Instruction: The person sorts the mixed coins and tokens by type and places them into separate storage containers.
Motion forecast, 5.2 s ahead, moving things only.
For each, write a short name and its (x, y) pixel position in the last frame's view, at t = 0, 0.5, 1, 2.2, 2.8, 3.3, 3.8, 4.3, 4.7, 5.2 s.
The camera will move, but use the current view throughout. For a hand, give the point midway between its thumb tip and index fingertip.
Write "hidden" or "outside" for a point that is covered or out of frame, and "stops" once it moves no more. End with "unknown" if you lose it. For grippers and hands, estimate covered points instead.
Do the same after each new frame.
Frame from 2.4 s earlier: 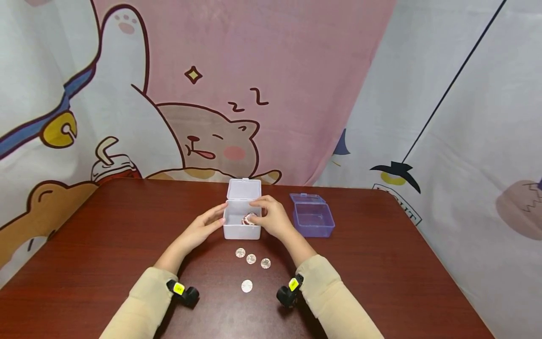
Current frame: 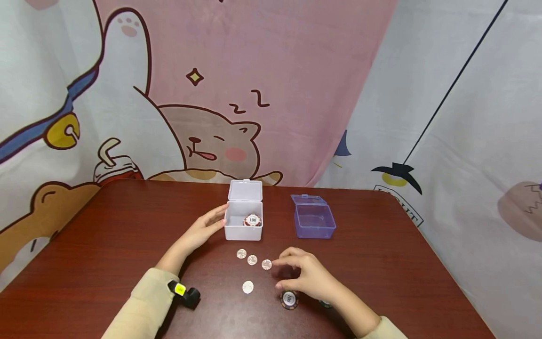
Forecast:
dark brown poker chip: (290, 299) (290, 299) (289, 299) (285, 298) (277, 281) (269, 261) (261, 241) (258, 225) (255, 217) (253, 214)
right hand: (279, 276) (288, 290) (292, 300) (289, 300) (282, 283) (273, 264) (264, 243) (262, 227) (260, 219) (257, 214)

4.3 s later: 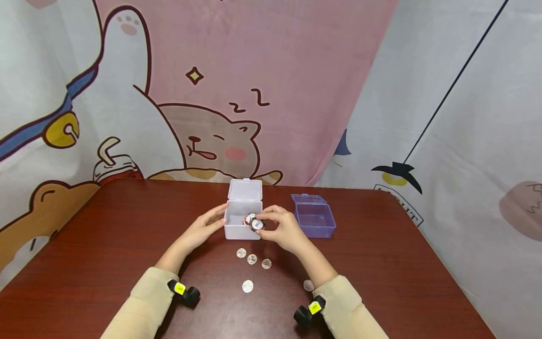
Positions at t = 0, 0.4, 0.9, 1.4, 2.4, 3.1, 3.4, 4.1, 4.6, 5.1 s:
dark brown poker chip: (257, 224) (255, 217) (253, 213) (251, 214) (251, 218) stops
right hand: (262, 226) (260, 218) (257, 213) (256, 213) (261, 214) (272, 228) (278, 237) (292, 259) (306, 271) (319, 286)

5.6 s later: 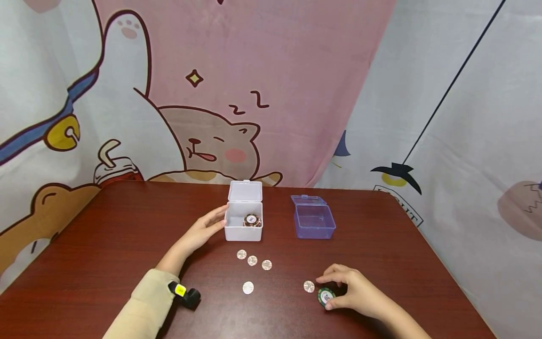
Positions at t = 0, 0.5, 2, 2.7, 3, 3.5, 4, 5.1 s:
green poker chip: (327, 298) (327, 297) (315, 284) (291, 267) (282, 261) (269, 248) (260, 227) (251, 215)
right hand: (326, 294) (328, 299) (317, 286) (294, 269) (284, 263) (272, 250) (263, 229) (254, 215)

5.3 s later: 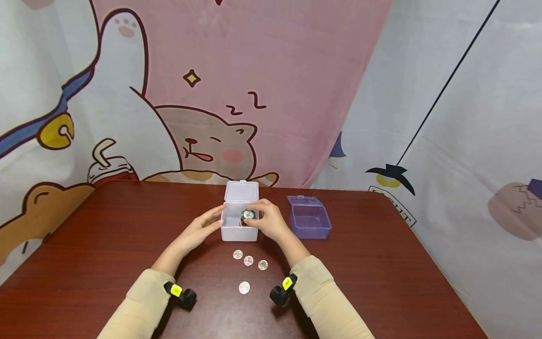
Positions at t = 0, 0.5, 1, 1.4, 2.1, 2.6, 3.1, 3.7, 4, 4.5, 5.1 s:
right hand: (251, 216) (250, 215) (255, 213) (268, 206) (296, 206) (317, 207) (333, 208) (337, 210) (338, 212) (334, 214) (332, 215)

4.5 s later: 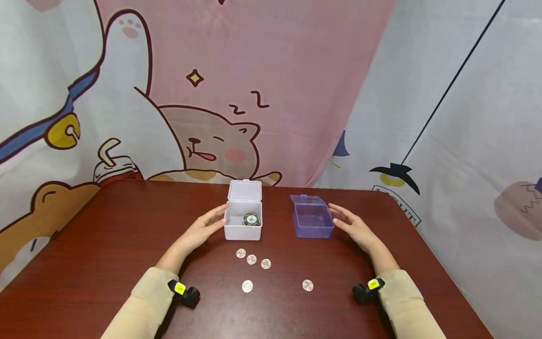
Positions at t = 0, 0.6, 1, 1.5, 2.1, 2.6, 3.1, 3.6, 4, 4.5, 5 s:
left hand: (232, 214) (233, 214) (230, 211) (226, 217) (229, 236) (234, 248) (245, 255) (248, 254) (246, 257) stops

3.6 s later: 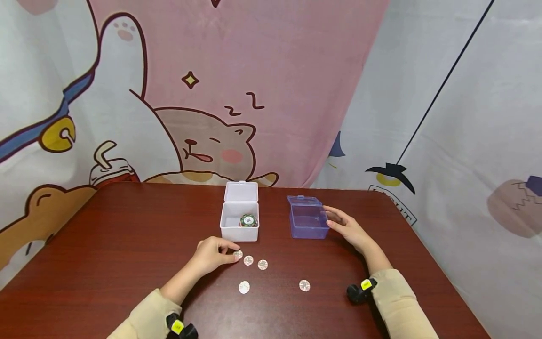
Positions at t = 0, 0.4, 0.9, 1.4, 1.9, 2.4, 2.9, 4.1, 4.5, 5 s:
silver coin: (238, 254) (237, 256) (235, 257) (234, 259) (238, 256) (258, 261) (273, 251) (299, 230) (303, 223) (303, 215)
left hand: (245, 255) (243, 258) (241, 260) (239, 258) (242, 256) (262, 261) (277, 251) (303, 228) (307, 221) (306, 213)

